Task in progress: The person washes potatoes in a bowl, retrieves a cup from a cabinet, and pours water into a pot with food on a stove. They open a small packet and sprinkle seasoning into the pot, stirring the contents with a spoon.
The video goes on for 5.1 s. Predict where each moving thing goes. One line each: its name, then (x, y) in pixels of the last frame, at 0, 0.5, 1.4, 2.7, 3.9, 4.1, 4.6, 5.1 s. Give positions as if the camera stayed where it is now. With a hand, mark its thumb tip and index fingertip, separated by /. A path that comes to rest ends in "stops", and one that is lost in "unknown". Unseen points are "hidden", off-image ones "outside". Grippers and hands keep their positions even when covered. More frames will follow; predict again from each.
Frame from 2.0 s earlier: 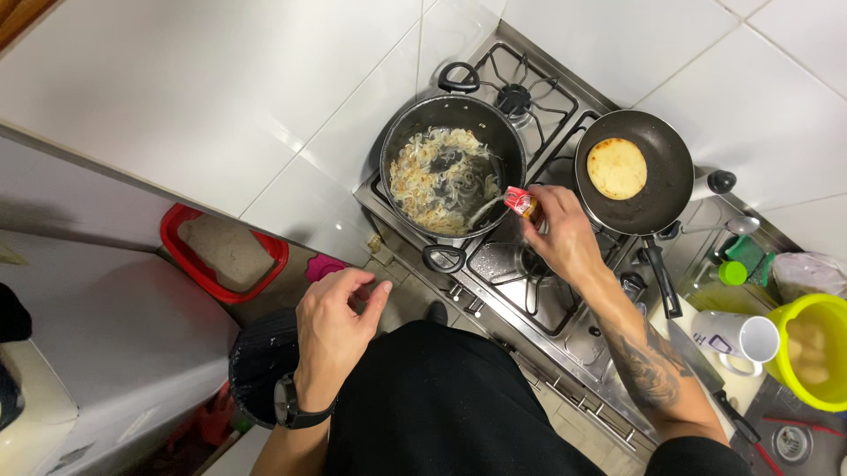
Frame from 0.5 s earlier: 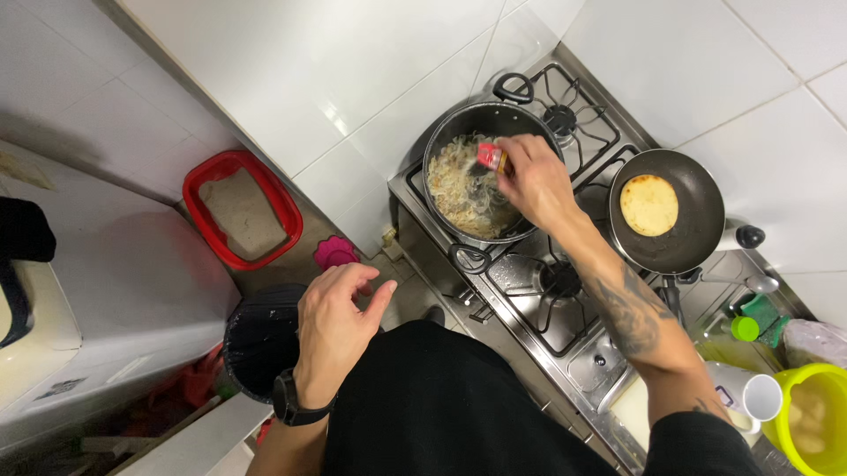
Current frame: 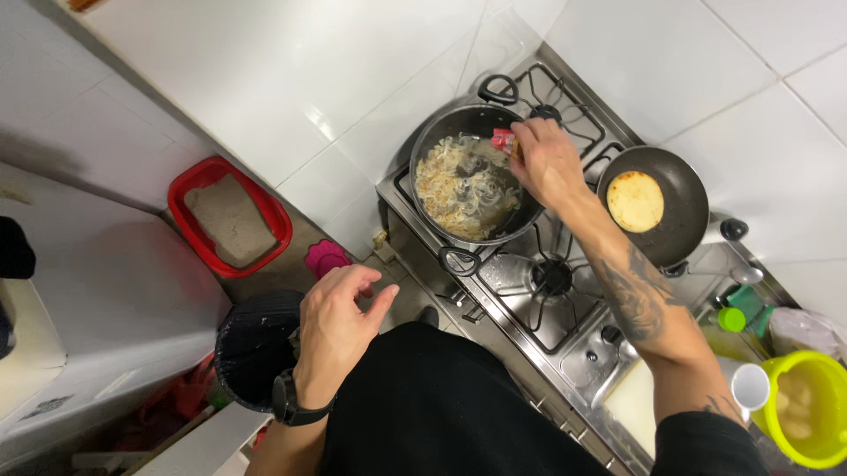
small red seasoning packet: (504, 140) (515, 144) (493, 168) (242, 348) hidden hidden hidden hidden
metal spoon: hidden (620, 351) (620, 351) hidden (675, 391) (669, 391) (639, 290) (498, 172)
left hand: (395, 290)/(376, 282) (412, 282)/(393, 273) (380, 294)/(362, 280) (328, 325)/(321, 321) outside outside (462, 323)/(445, 292) (454, 286)/(457, 276)
right hand: (516, 162)/(517, 129) (530, 162)/(521, 133) (486, 193)/(485, 180) (461, 351)/(452, 339) (627, 390)/(629, 389) (644, 375)/(639, 376) (617, 322)/(620, 306) (509, 183)/(511, 180)

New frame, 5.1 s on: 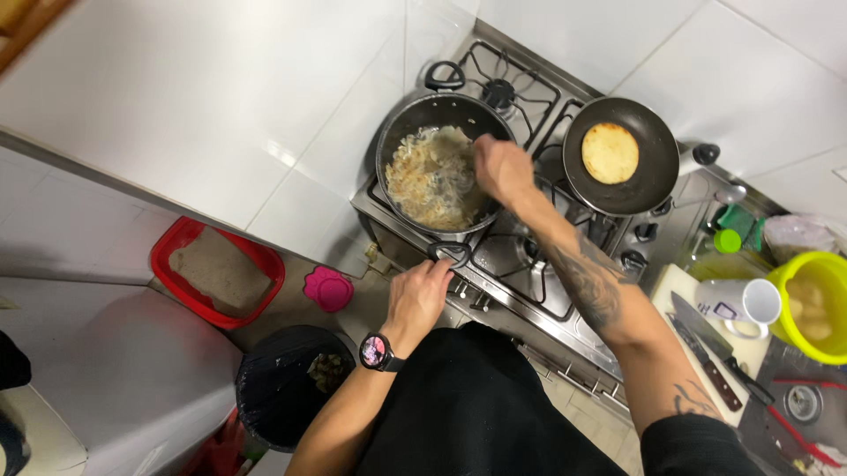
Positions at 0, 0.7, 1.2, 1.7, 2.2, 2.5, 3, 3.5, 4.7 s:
metal spoon: (466, 155) (472, 134) (454, 166) (464, 199) (438, 177) (452, 168) (468, 157) (464, 156) (461, 155)
right hand: (480, 163)/(482, 160) (494, 150)/(493, 149) (471, 166)/(466, 166) (486, 180)/(481, 179) (467, 180)/(466, 179) (486, 165)/(484, 167) (495, 158)/(494, 158) (483, 171)/(479, 172) (487, 169)/(490, 174)

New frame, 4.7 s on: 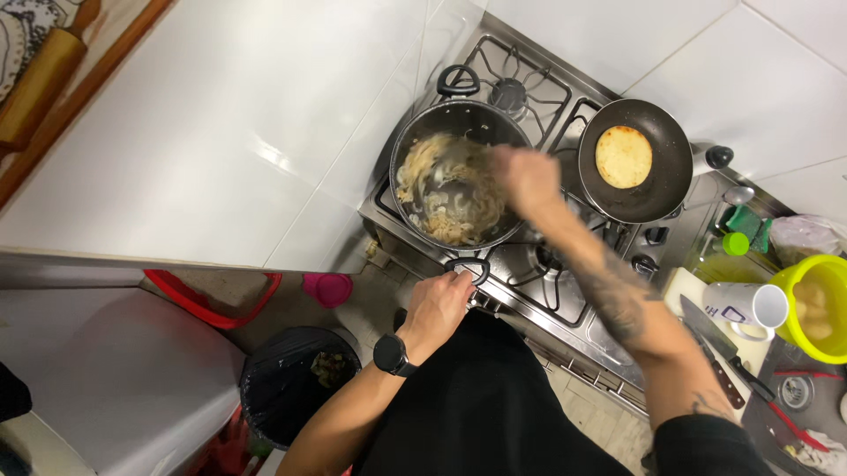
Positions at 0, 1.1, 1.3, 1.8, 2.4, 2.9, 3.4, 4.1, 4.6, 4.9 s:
metal spoon: (474, 160) (507, 188) (453, 162) (452, 165) (476, 218) (471, 222) (485, 190) (439, 172) (503, 154) (467, 198)
right hand: (502, 175)/(504, 179) (526, 174)/(522, 175) (479, 172)/(470, 170) (481, 176)/(476, 173) (498, 216)/(501, 220) (498, 220)/(503, 224) (512, 193)/(513, 197) (453, 170)/(454, 174) (525, 149)/(523, 149) (477, 197)/(475, 196)

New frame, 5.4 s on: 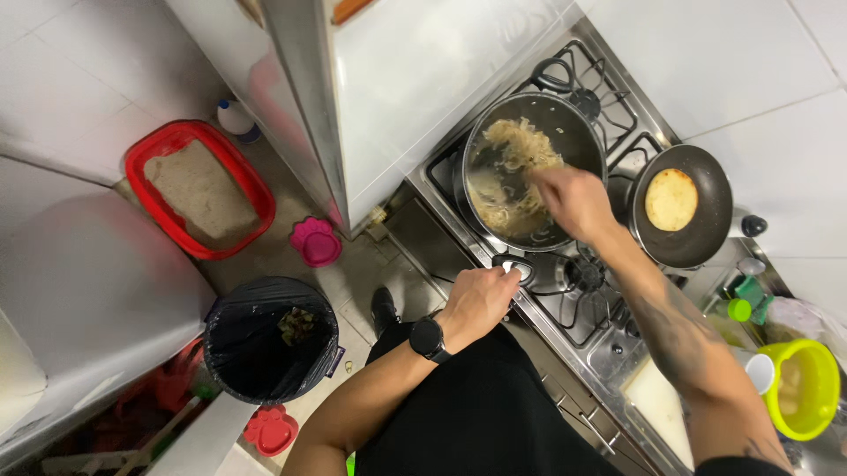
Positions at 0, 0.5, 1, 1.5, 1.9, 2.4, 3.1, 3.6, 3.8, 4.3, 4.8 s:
metal spoon: (516, 175) (547, 175) (564, 182) (557, 176) (561, 182) (522, 213) (564, 164) (568, 220) (555, 239) (655, 350) (685, 374)
left hand: (517, 286)/(512, 288) (516, 291)/(514, 288) (521, 296)/(519, 279) (507, 263)/(478, 182) (504, 334)/(503, 265) (507, 332)/(505, 275) (504, 322)/(499, 273) (502, 322)/(501, 273) (498, 326)/(498, 273) (522, 329)/(500, 275) (671, 464)/(660, 413)
right hand: (543, 187)/(536, 181) (590, 201)/(571, 184) (594, 216)/(583, 202) (576, 196)/(567, 180) (580, 209)/(579, 199) (545, 219)/(546, 219) (580, 181)/(566, 175) (591, 248)/(583, 226) (562, 283)/(567, 254) (643, 384)/(644, 376) (711, 447)/(723, 432)

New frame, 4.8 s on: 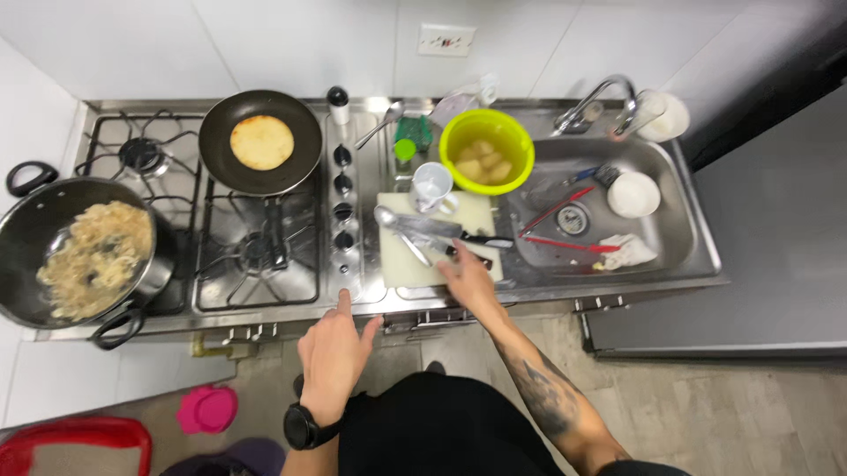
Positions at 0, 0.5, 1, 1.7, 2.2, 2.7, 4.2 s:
white mug with purple print: (431, 186) (431, 186) (431, 186) (431, 186) (431, 186) (431, 186) (275, 197)
left hand: (378, 319)/(342, 293) (708, 228)/(701, 193) outside outside (669, 116)/(630, 136) (439, 225)/(416, 202) (317, 218)/(246, 190)
right hand: (446, 262)/(456, 239) outside outside outside outside (470, 183)/(462, 171) (326, 197)/(341, 214)

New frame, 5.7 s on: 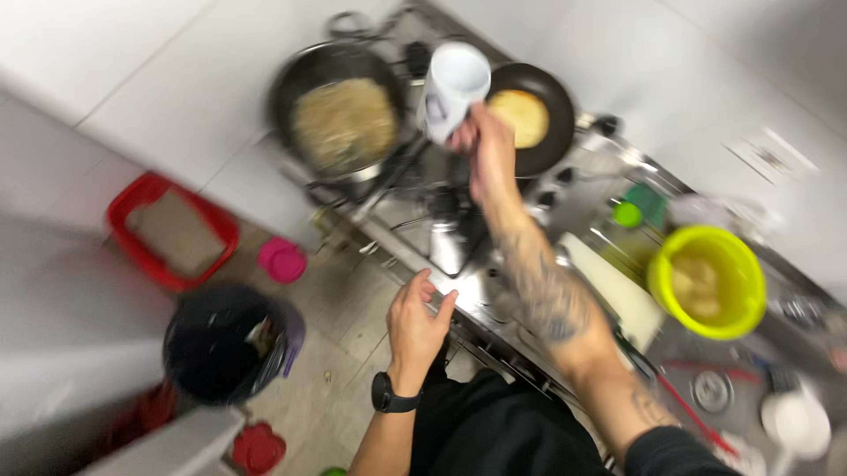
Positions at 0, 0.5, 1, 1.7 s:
white mug with purple print: (453, 90) (600, 211) (611, 198) (611, 198)
oil bottle with green cap: (626, 231) (626, 231) (626, 231) (630, 248)
left hand: (455, 294)/(430, 271) (570, 300)/(553, 275) (584, 292)/(571, 266) (562, 278)/(556, 261)
right hand: (478, 102)/(475, 135) (598, 223)/(584, 235) (599, 226)/(598, 222) (599, 251)/(622, 240)

